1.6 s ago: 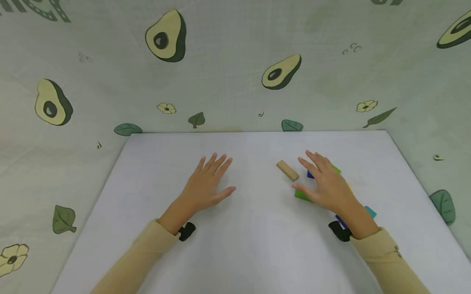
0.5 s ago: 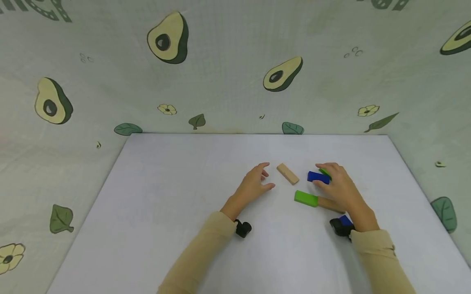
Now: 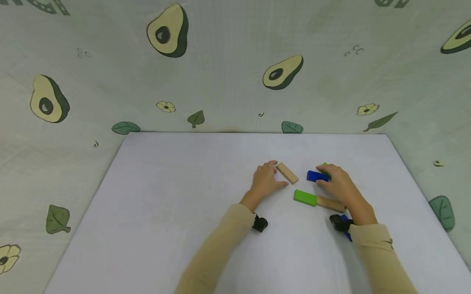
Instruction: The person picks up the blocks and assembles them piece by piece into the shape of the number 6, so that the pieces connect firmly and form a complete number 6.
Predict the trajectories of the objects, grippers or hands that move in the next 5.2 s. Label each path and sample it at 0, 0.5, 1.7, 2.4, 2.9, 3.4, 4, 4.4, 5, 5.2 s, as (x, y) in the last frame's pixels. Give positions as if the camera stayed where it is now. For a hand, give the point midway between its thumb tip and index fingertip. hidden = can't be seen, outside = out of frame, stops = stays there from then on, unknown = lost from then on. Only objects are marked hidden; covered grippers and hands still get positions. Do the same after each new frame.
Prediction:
plain wooden block: (287, 172) (287, 172) (282, 171) (265, 173) (249, 174) (237, 176) (229, 176) (227, 177) stops
blue block: (318, 176) (317, 176) (313, 172) (301, 171) (288, 168) (276, 168) (262, 167) (256, 166) (247, 164) (245, 164)
left hand: (285, 173) (289, 175) (284, 174) (265, 174) (250, 175) (237, 177) (228, 178) stops
right hand: (321, 176) (321, 177) (318, 174) (306, 171) (293, 169) (281, 168) (266, 164) (258, 163) (251, 161) (249, 160)

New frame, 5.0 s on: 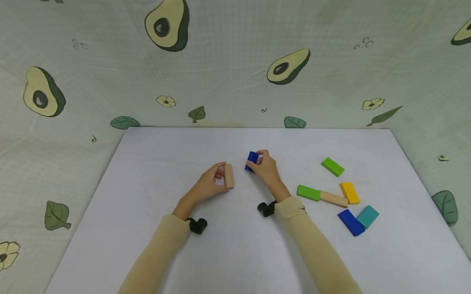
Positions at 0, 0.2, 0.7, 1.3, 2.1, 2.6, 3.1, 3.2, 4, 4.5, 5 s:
blue block: (252, 161) (250, 160) (251, 160) (245, 157) (242, 156) stops
right hand: (254, 157) (252, 157) (255, 155) (253, 154) (251, 154) (250, 153) (250, 152) (250, 152) (252, 151) (256, 158) (275, 170)

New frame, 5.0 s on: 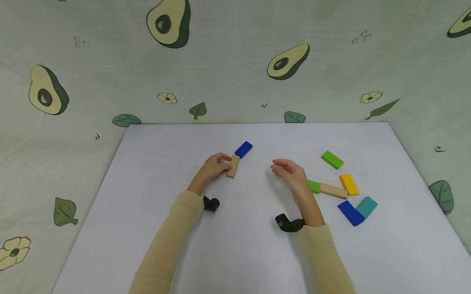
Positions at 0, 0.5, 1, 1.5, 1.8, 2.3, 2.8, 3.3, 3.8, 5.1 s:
green block: (313, 187) (313, 187) (313, 187) (313, 187) (313, 187) (307, 185) (308, 185) (308, 185) (310, 179) (269, 184)
right hand: (276, 165) (300, 170) (317, 174) (316, 180) (314, 182) (313, 184) (314, 185) (314, 186) (315, 181) (272, 188)

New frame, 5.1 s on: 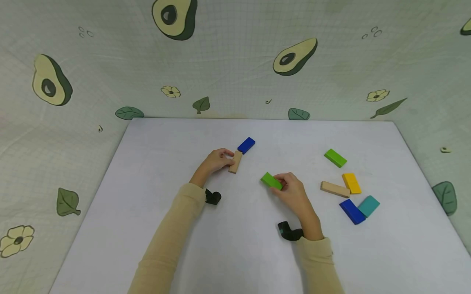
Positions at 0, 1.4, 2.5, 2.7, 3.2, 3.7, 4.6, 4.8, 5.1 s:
green block: (272, 181) (241, 194) (233, 185) stops
right hand: (275, 185) (246, 195) (238, 186) (239, 185) (238, 184) (239, 184) (238, 182) (238, 181) (242, 181)

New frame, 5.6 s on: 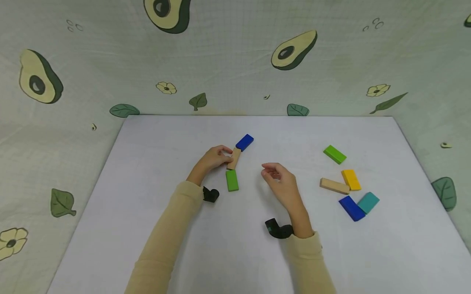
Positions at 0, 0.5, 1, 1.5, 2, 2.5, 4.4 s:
teal block: (368, 203) (368, 203) (368, 203) (368, 203) hidden hidden (381, 207)
right hand: (264, 170) (299, 164) (326, 166) (348, 170) (363, 175) (363, 181) (358, 183)

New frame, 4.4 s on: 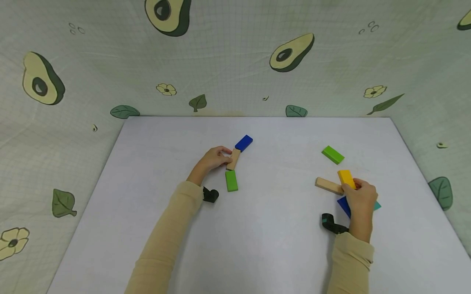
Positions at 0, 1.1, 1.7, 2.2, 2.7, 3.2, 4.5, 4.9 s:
yellow block: (347, 180) (348, 176) (323, 170) (289, 176) (272, 184) (256, 193) (237, 205) (236, 203)
right hand: (356, 183) (356, 178) (330, 173) (294, 180) (278, 189) (260, 198) (241, 206) (239, 201)

